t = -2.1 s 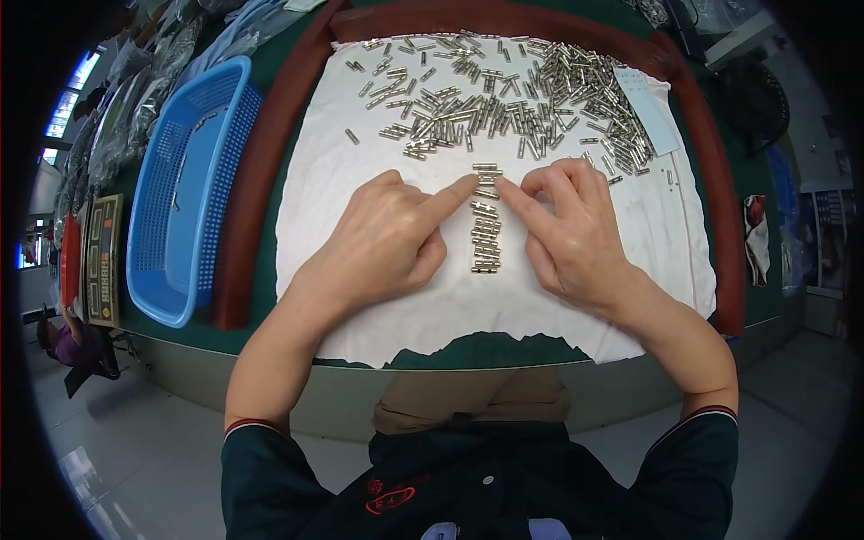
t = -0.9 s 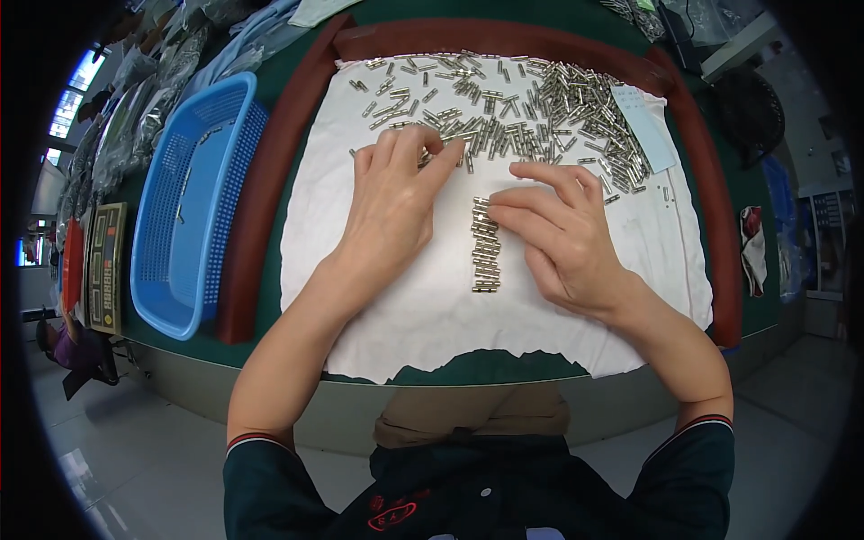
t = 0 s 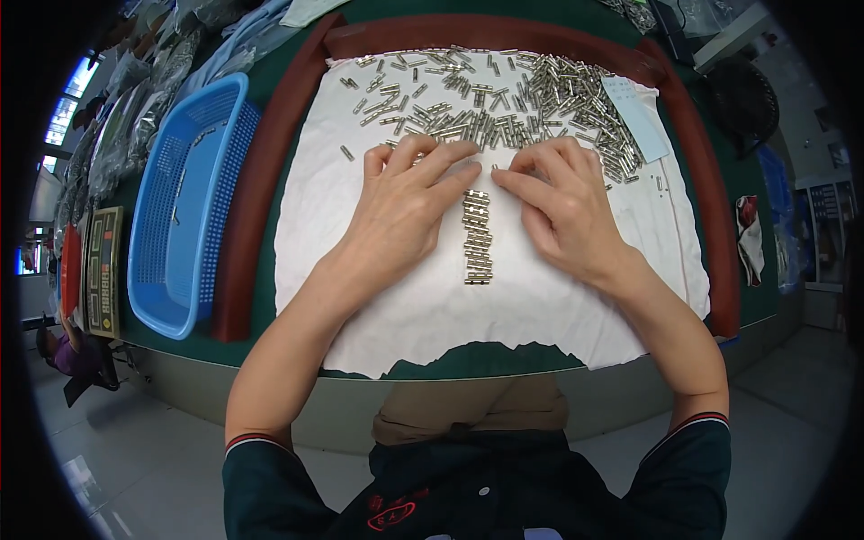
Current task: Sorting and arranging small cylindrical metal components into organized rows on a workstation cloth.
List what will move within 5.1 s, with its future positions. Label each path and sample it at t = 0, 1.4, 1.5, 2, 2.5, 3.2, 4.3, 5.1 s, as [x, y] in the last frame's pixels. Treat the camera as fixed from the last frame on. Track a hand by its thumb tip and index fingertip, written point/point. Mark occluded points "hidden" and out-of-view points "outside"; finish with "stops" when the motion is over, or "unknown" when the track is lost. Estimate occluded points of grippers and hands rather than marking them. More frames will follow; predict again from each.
bunch of small metal cylinders: [477, 238] [478, 234] [477, 233] [478, 231] [477, 230] [472, 228] [464, 203] [467, 202]
left hand: [435, 196]/[470, 174] [435, 207]/[465, 190] [433, 208]/[464, 193] [423, 212]/[459, 201] [411, 234]/[438, 225] [455, 275]/[465, 233] [446, 257]/[454, 246] [438, 247]/[437, 241]
right hand: [528, 203]/[500, 175] [531, 211]/[498, 182] [526, 211]/[498, 186] [523, 214]/[499, 196] [518, 234]/[495, 224] [540, 197]/[526, 185] [540, 188]/[528, 183] [545, 184]/[532, 178]

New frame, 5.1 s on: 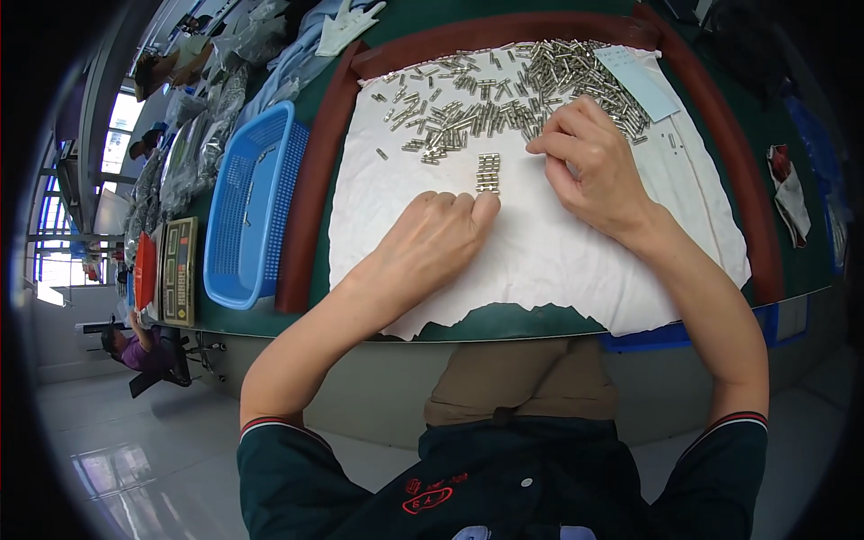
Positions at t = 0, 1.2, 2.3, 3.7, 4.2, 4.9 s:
bunch of small metal cylinders: [487, 181] [491, 174] [505, 181] hidden hidden hidden
bunch of small metal cylinders: hidden hidden hidden hidden [453, 143] [479, 159]
left hand: [464, 222]/[461, 216] [472, 194]/[471, 164] [479, 181]/[477, 175] [232, 183]/[221, 169] [433, 171]/[439, 148] [453, 170]/[467, 153]
right hand: [554, 156]/[539, 152] [549, 159]/[538, 154] [533, 173]/[532, 171] [529, 172]/[518, 166] [476, 138]/[454, 138] [497, 162]/[488, 151]

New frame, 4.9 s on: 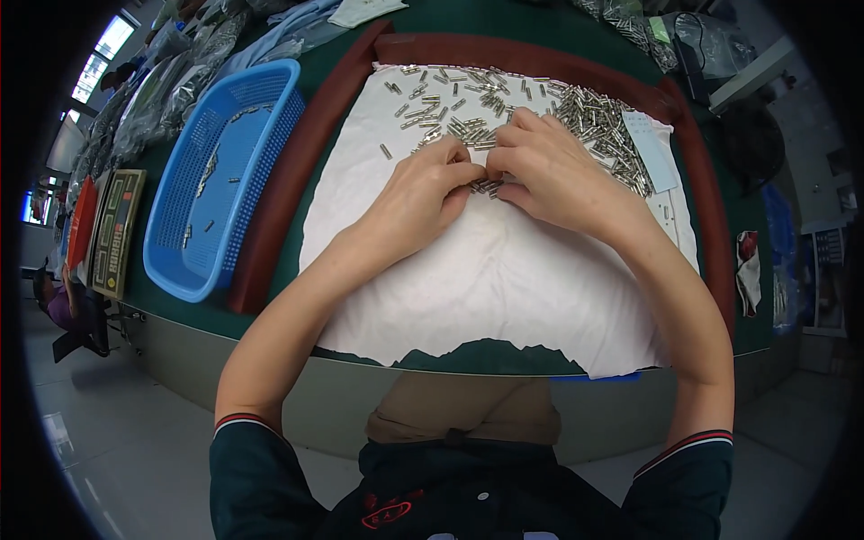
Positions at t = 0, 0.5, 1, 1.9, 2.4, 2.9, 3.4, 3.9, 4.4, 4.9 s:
bunch of small metal cylinders: [485, 186] [509, 216] [501, 221] [504, 219] [509, 220] [508, 222] [510, 225] [507, 241] stops
left hand: [456, 191]/[474, 176] [480, 225]/[494, 210] [479, 203]/[487, 191] [476, 207]/[480, 192] [483, 204]/[496, 191] [474, 212]/[490, 193] [479, 219]/[502, 192] [481, 182]/[480, 166] [494, 157]/[491, 140] [479, 161]/[483, 151]
right hand: [502, 194]/[494, 180] [520, 225]/[518, 209] [511, 237]/[518, 227] [520, 233]/[519, 213] [527, 203]/[528, 198] [537, 203]/[538, 198] [530, 216]/[525, 201] [536, 167]/[523, 153] [524, 156]/[520, 139] [511, 193]/[518, 177]

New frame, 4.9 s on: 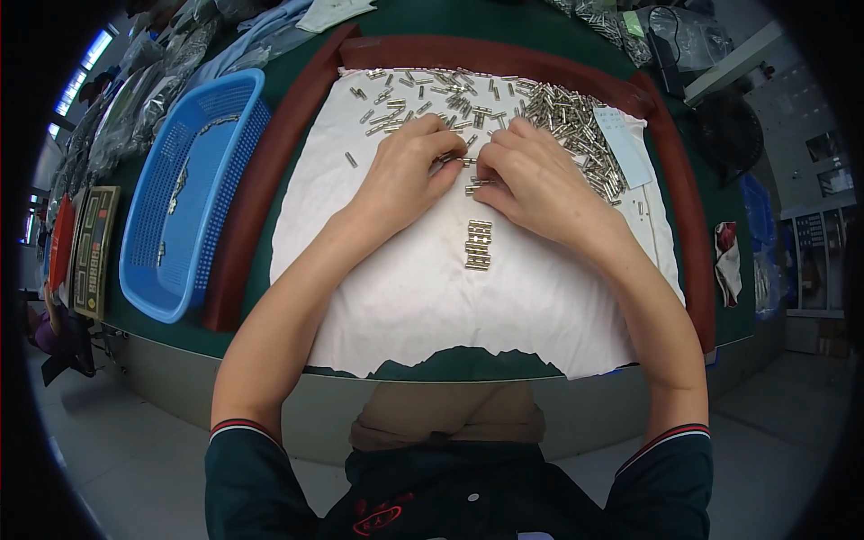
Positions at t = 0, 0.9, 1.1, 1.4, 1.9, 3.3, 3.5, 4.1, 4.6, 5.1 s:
bunch of small metal cylinders: [478, 244] [481, 228] stops
left hand: [448, 165]/[452, 155] [457, 184]/[464, 173] [447, 190]/[451, 181] [446, 211]/[441, 202] [449, 189]/[459, 173] [448, 189]/[462, 178] [427, 237]/[462, 213] [474, 376]/[448, 245] [479, 375]/[452, 249] [477, 375]/[458, 256]
right hand: [481, 196]/[488, 179] [495, 190]/[496, 187] [498, 209]/[500, 207] [495, 215]/[493, 211] [503, 194]/[503, 190] [509, 199]/[507, 194] [521, 211]/[516, 202] [519, 218]/[514, 214] [509, 279]/[490, 255] [509, 289]/[492, 262]

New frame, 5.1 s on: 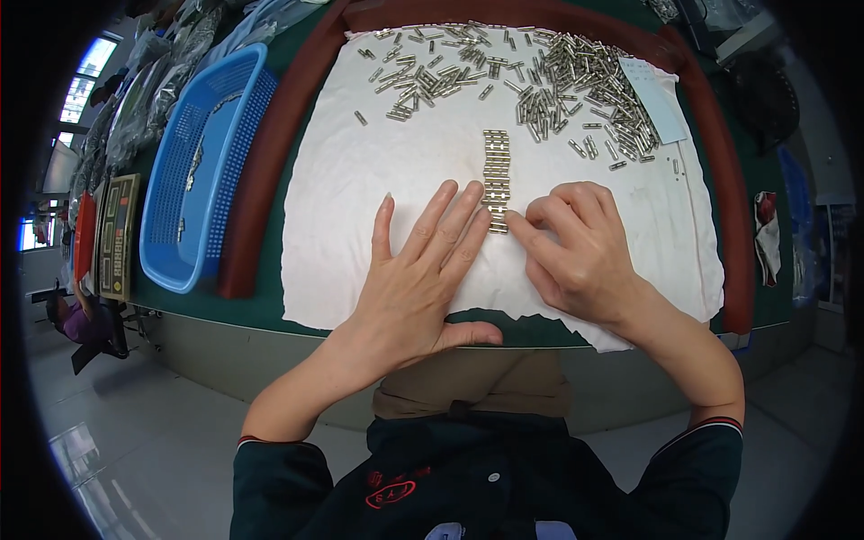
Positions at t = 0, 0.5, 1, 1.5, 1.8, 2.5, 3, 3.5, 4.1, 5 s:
left hand: [497, 341]/[477, 213] [503, 329]/[469, 197] unknown
right hand: [533, 249]/[514, 218] [544, 238]/[511, 194] unknown

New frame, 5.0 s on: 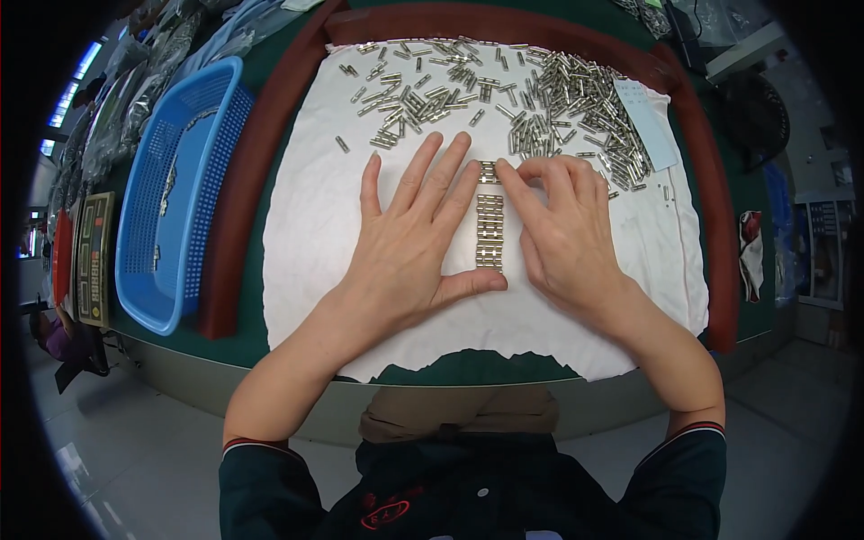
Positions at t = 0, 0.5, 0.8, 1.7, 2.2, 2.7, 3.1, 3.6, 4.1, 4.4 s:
left hand: [497, 284]/[462, 174] [503, 280]/[462, 169] [499, 280]/[468, 170] [504, 272]/[467, 161] [503, 282]/[467, 163] [499, 366]/[478, 209] [499, 334]/[466, 186] [507, 359]/[467, 209] [449, 272]/[467, 210] [450, 267]/[469, 210]
right hand: [535, 225]/[499, 167] [535, 223]/[500, 161] [529, 222]/[497, 158] [529, 221]/[506, 175] [538, 224]/[508, 176] [540, 214]/[529, 199] [542, 203]/[538, 194] [546, 196]/[544, 191] [551, 192]/[546, 187] [553, 188]/[547, 183]

